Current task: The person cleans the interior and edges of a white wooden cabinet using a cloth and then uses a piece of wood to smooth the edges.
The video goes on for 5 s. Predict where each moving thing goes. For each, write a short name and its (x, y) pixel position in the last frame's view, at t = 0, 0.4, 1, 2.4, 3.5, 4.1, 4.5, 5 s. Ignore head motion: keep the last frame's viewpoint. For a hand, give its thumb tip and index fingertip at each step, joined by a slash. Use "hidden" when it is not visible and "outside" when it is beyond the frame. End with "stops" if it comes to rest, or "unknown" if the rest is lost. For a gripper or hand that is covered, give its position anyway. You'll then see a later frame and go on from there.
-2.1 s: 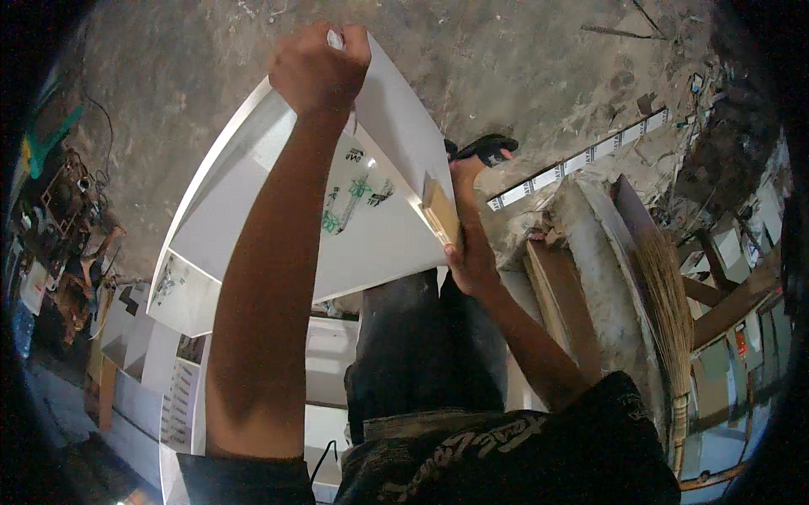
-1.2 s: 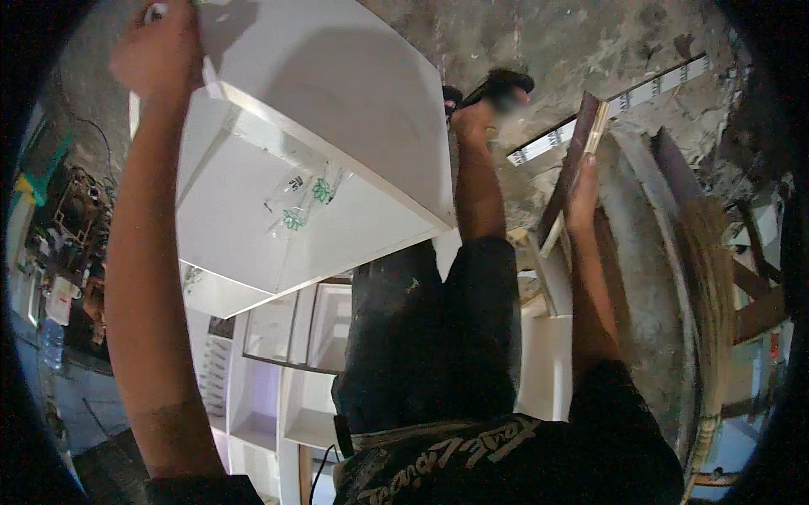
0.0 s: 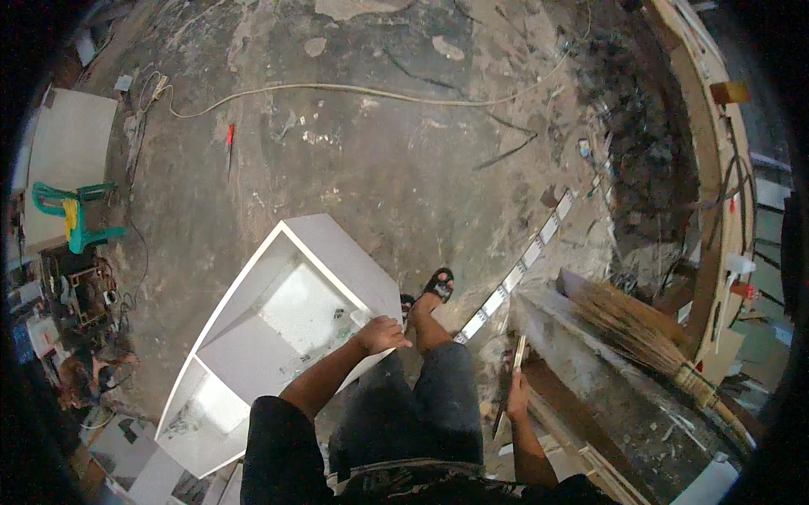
wooden sanding block with red sandpaper: (512, 379) (478, 339) (426, 257) (401, 262) stops
white cloth: hidden hidden hidden (326, 270) (412, 299) (404, 308) (364, 314) (359, 311)
left hand: (403, 345)/(400, 341) (362, 312)/(357, 304) (348, 297)/(332, 302) (313, 253)/(321, 247) (299, 258)/(280, 252) (288, 242)/(281, 241) (290, 248)/(285, 245) (293, 251)/(289, 248)
right hand: (516, 367)/(508, 373) (481, 327)/(476, 331) (421, 259)/(430, 242) (327, 291)/(332, 273) (402, 332)/(395, 325) (398, 343)/(392, 338) (359, 317)/(360, 311) (357, 315)/(360, 310)

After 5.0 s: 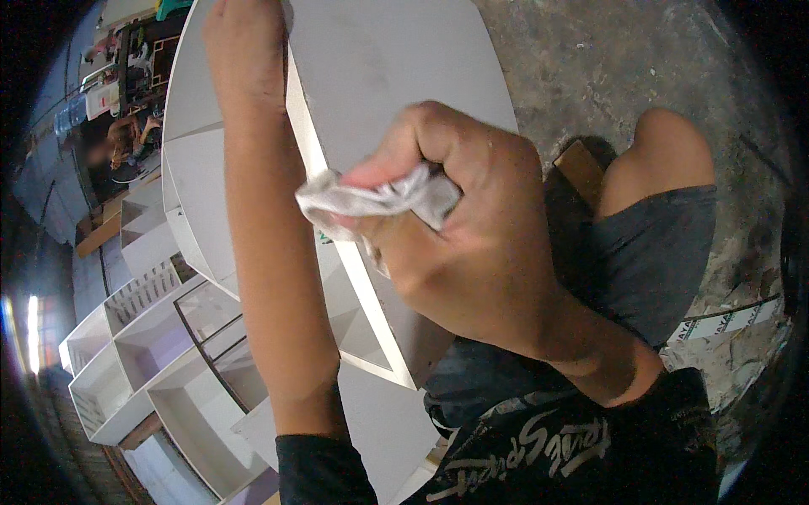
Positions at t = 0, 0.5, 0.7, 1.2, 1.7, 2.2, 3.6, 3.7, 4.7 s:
white cloth: (379, 202) (365, 130) (413, 221) (423, 226) (403, 199) (393, 182) (404, 172) (417, 184) (486, 331)
left hand: outside outside outside outside outside outside outside outside outside/(368, 23)
right hand: (366, 206)/(382, 200) (343, 156)/(381, 147) (359, 214)/(399, 200) (384, 207)/(413, 212) (374, 187)/(395, 195) (360, 171)/(382, 178) (333, 137)/(396, 142) (357, 200)/(413, 198) (465, 312)/(506, 336)

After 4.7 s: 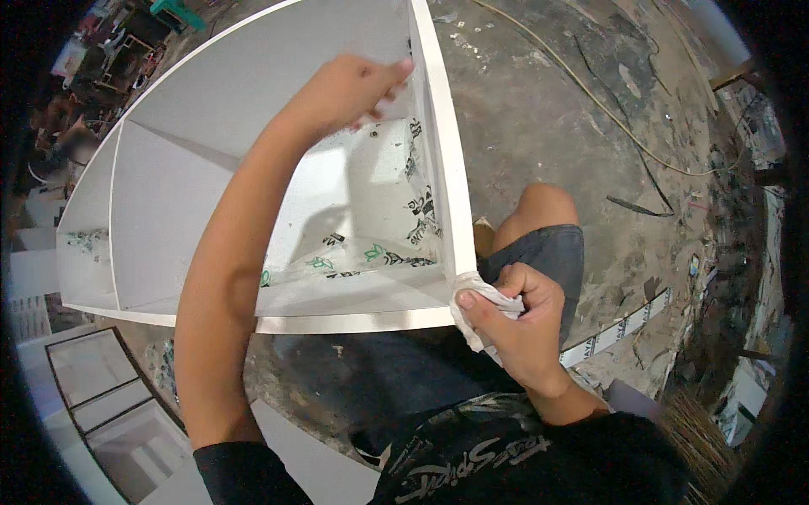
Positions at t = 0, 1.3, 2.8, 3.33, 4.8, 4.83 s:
white cloth: (483, 307) (431, 55) (487, 170) (467, 122) (491, 190) (487, 180)
left hand: (403, 65)/(384, 92) (324, 133)/(316, 120) (320, 131)/(309, 115) (332, 129)/(317, 111) stops
right hand: (465, 293)/(497, 308) (421, 49)/(443, 69) (460, 163)/(483, 186) (448, 127)/(478, 154) (464, 183)/(492, 209) (460, 172)/(488, 200)

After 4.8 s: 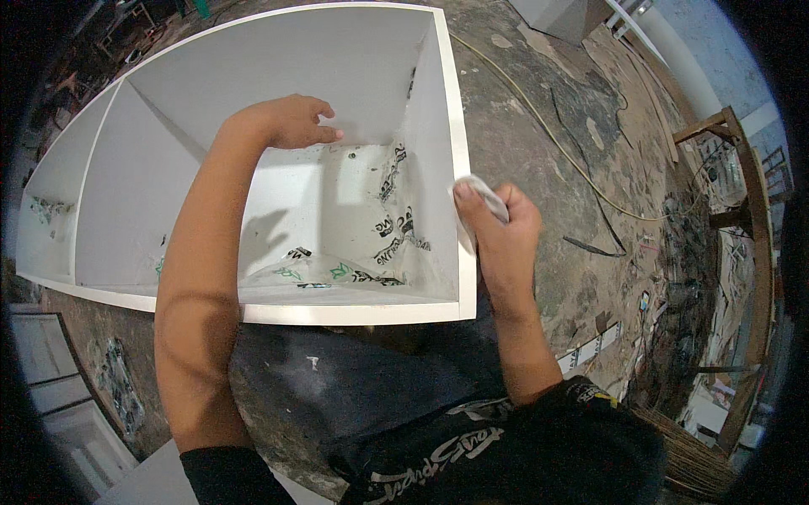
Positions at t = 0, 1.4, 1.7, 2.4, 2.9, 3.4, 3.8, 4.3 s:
wooden sanding block with red sandpaper: hidden (533, 212) (533, 212) hidden hidden (643, 184) (589, 207) (463, 195)
white cloth: (483, 199) (463, 372) (539, 311) (570, 234) (501, 175) stops
left hand: (342, 135)/(324, 113) (478, 187)/(444, 168) (512, 247)/(457, 206) (485, 331)/(465, 274) (467, 303)/(459, 246) (453, 273)/(449, 233) (474, 295)/(457, 261) (406, 91)/(400, 74)
right hand: (463, 187)/(483, 216) (549, 364)/(545, 341) (620, 318)/(637, 313) (486, 302)/(498, 301) (483, 285)/(499, 278) (618, 202)/(641, 166) (632, 219)/(588, 157) (464, 237)/(486, 170)

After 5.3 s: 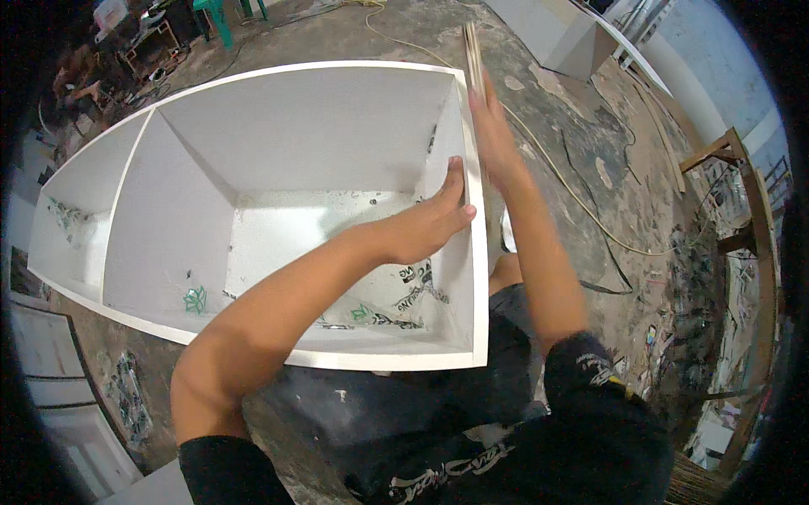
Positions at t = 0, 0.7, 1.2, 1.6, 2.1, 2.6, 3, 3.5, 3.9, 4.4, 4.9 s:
wooden sanding block with red sandpaper: (474, 88) (489, 127) (484, 138) (496, 157) (513, 379) (541, 348) (537, 329) (530, 330) (505, 316) (474, 293) (473, 296)
left hand: (473, 206)/(451, 163) (480, 206)/(460, 163) (470, 199)/(454, 160) (473, 201)/(458, 157) (458, 202)/(462, 159) (452, 267)/(457, 244) (478, 367)/(472, 334) (477, 369)/(470, 337) (477, 354)/(457, 329) (471, 335)/(457, 315) (478, 316)/(469, 297)
right hand: (474, 97)/(484, 75) (470, 81)/(468, 82) (478, 98)/(476, 96) (480, 94)/(472, 100) (517, 368)/(519, 338) (565, 344)/(551, 327) (562, 324)/(550, 305) (551, 306)/(529, 296) (512, 302)/(515, 271) (483, 276)/(492, 249) (484, 271)/(471, 263)

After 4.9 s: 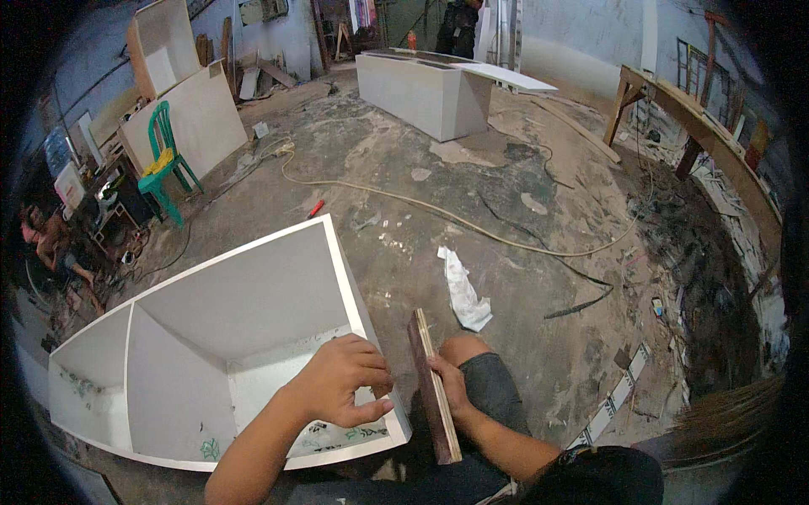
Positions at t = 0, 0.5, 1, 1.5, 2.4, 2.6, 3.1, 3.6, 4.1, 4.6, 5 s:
wooden sanding block with red sandpaper: (434, 385) (440, 387) (448, 402) hidden hidden hidden (449, 407) (422, 395) (404, 360) (398, 342) (388, 318)
left hand: (387, 408)/(379, 395) (380, 382)/(377, 364) (384, 383)/(377, 367) (398, 390)/(386, 377) (394, 383)/(380, 373) (393, 383)/(377, 373) (394, 381)/(377, 370) (370, 344)/(366, 322) (351, 301)/(348, 280) (356, 299)/(343, 272) (356, 306)/(343, 276)

